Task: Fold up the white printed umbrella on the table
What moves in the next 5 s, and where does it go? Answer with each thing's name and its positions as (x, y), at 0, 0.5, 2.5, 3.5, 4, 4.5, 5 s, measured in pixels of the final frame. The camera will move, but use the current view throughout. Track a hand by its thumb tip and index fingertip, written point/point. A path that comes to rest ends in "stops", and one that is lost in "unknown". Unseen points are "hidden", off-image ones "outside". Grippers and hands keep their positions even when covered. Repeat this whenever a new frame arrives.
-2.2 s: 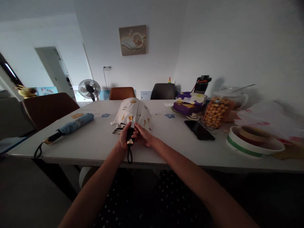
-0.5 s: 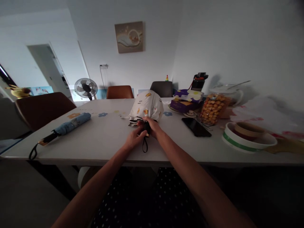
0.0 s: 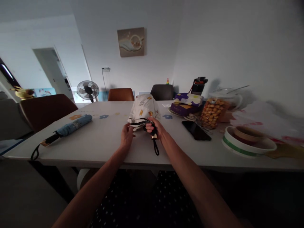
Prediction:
left hand: (132, 126)/(132, 124) (129, 114)/(127, 115) (123, 114)/(132, 118) (124, 119)/(124, 118) (122, 120)/(122, 121) stops
right hand: (147, 117)/(151, 122) (145, 118)/(148, 123) (141, 122)/(143, 124) stops

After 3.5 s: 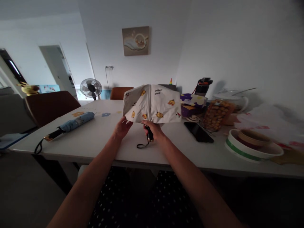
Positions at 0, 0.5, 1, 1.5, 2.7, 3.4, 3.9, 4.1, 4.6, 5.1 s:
white printed folding umbrella: (150, 108) (145, 112) (145, 112) (144, 112) (141, 114) (134, 118) (140, 112) stops
left hand: (125, 117)/(126, 117) (124, 118)/(124, 119) (124, 117)/(124, 119) (125, 119)/(124, 120) (124, 117)/(123, 116) (113, 114)/(113, 113) unknown
right hand: (143, 121)/(144, 126) (143, 119)/(146, 124) (144, 119)/(146, 124) (143, 119)/(145, 124) (139, 128)/(142, 130) (137, 131)/(141, 133) (138, 128)/(141, 130) stops

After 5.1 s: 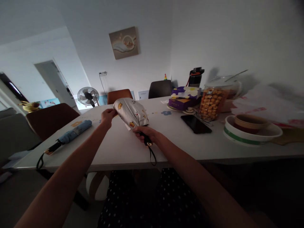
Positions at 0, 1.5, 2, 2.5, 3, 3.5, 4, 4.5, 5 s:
white printed folding umbrella: (133, 115) (147, 118) (144, 119) (140, 118) (140, 119) (141, 117) (140, 115) (138, 114) (134, 116)
left hand: (116, 111)/(114, 110) (153, 125)/(154, 116) (152, 121)/(154, 122) (127, 116)/(127, 114) (123, 124)/(121, 121) (120, 122)/(121, 124) (123, 129)/(121, 124) (131, 121)/(131, 118) (128, 117)/(136, 120)

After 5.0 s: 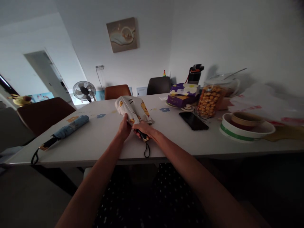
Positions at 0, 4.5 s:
left hand: (127, 113)/(135, 115) (113, 121)/(115, 117)

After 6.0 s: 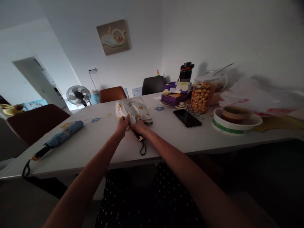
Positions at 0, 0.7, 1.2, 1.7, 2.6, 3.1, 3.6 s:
right hand: (127, 127)/(131, 129) (124, 130)/(126, 131) (124, 132)/(127, 133) (126, 129)/(129, 131) unknown

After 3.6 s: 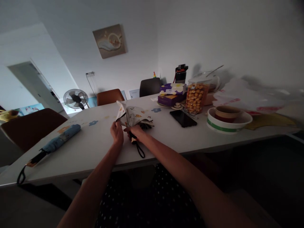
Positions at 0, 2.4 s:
white printed folding umbrella: (132, 118) (122, 116)
left hand: (117, 123)/(120, 127) (119, 116)/(126, 118)

